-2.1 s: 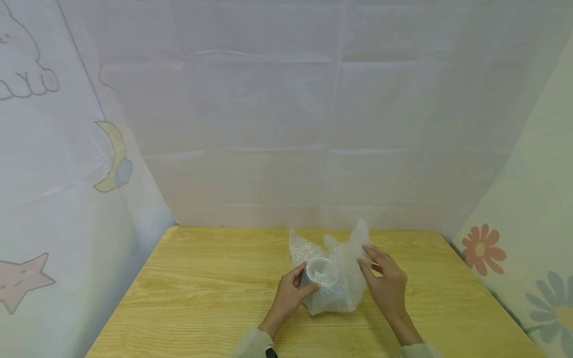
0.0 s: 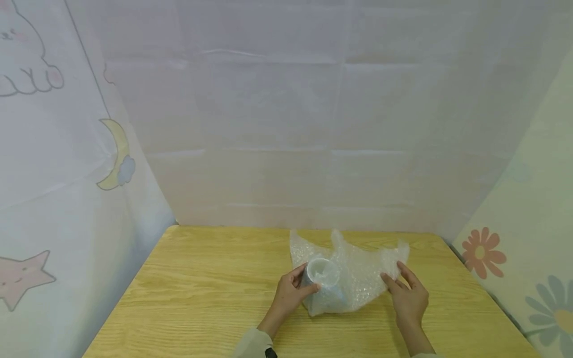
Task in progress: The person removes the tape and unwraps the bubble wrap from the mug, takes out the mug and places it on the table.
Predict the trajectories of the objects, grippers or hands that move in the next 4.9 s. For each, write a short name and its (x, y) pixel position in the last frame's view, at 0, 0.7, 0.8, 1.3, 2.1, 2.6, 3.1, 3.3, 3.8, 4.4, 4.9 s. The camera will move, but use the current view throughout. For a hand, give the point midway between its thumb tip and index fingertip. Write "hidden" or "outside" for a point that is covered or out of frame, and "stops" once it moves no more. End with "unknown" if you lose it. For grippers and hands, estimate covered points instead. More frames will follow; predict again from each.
right hand: (398, 270) (401, 278) (401, 278) (401, 281) (411, 270) (406, 259) (393, 242) (384, 239) (368, 234) (358, 233) (353, 235)

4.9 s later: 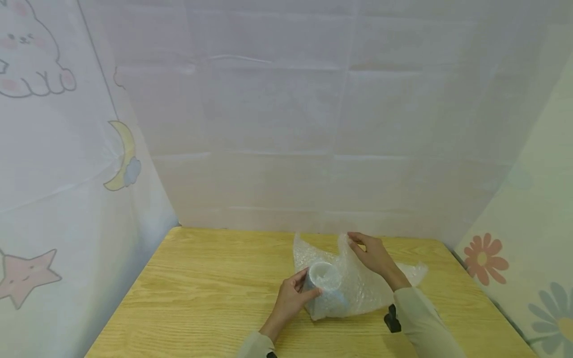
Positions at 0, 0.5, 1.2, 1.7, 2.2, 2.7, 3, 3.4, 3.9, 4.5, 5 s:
left hand: (321, 278) (320, 278) (321, 279) (320, 278) (321, 277) (322, 277) (326, 280) (328, 285) (331, 288) (332, 298) (336, 304)
right hand: (355, 239) (359, 240) (368, 241) (369, 240) (375, 241) (379, 242) (381, 243) (385, 245) (394, 252) (397, 258) (404, 268)

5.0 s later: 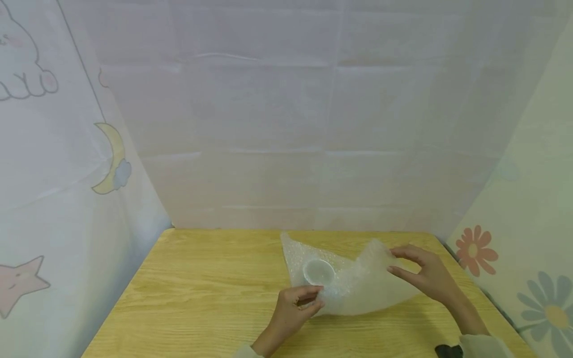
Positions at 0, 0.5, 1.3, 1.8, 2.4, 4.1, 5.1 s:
clear bubble wrap sheet: (350, 283) (351, 286) (353, 292) (356, 299) (356, 302) (358, 307) (357, 307)
left hand: (330, 301) (333, 308) (336, 323) (339, 325) (342, 328) (342, 329) (343, 303)
right hand: (396, 263) (410, 287) (432, 300) (424, 310) (424, 326) unknown

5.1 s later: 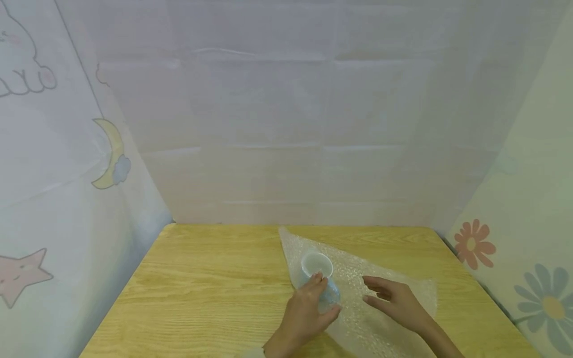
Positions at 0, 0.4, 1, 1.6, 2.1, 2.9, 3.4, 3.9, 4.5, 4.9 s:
left hand: (340, 295) (342, 299) (345, 303) (345, 301) (341, 284) (331, 279) (332, 279) (326, 280) (327, 289) (323, 283)
right hand: (372, 290) (357, 287) (360, 291) (361, 302) (360, 305) unknown

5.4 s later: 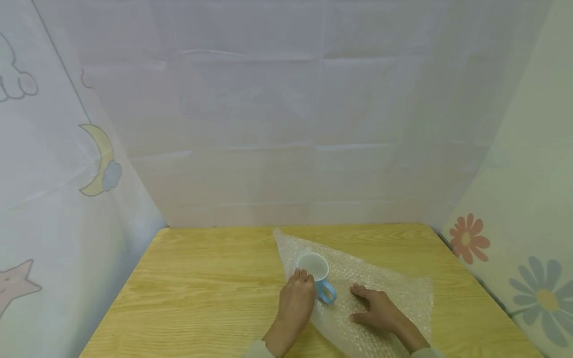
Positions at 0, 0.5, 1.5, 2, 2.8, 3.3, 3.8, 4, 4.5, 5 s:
left hand: (314, 281) (315, 279) (313, 280) (316, 287) (306, 280) (299, 278) (290, 280) (286, 281) (274, 281) (264, 277)

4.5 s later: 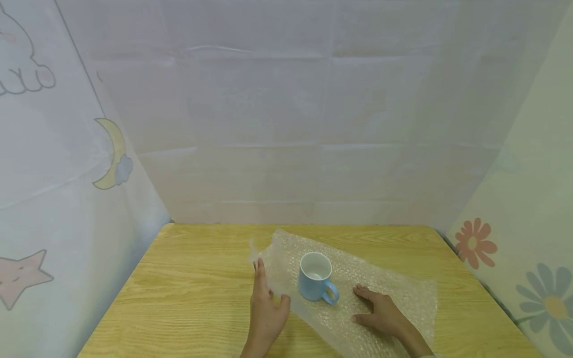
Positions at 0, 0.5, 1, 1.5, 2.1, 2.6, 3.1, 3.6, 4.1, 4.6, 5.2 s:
left hand: (277, 279) (266, 275) (253, 275) (240, 277) (225, 288) (221, 302) (221, 309) (221, 316) (221, 311) (228, 288) (268, 282)

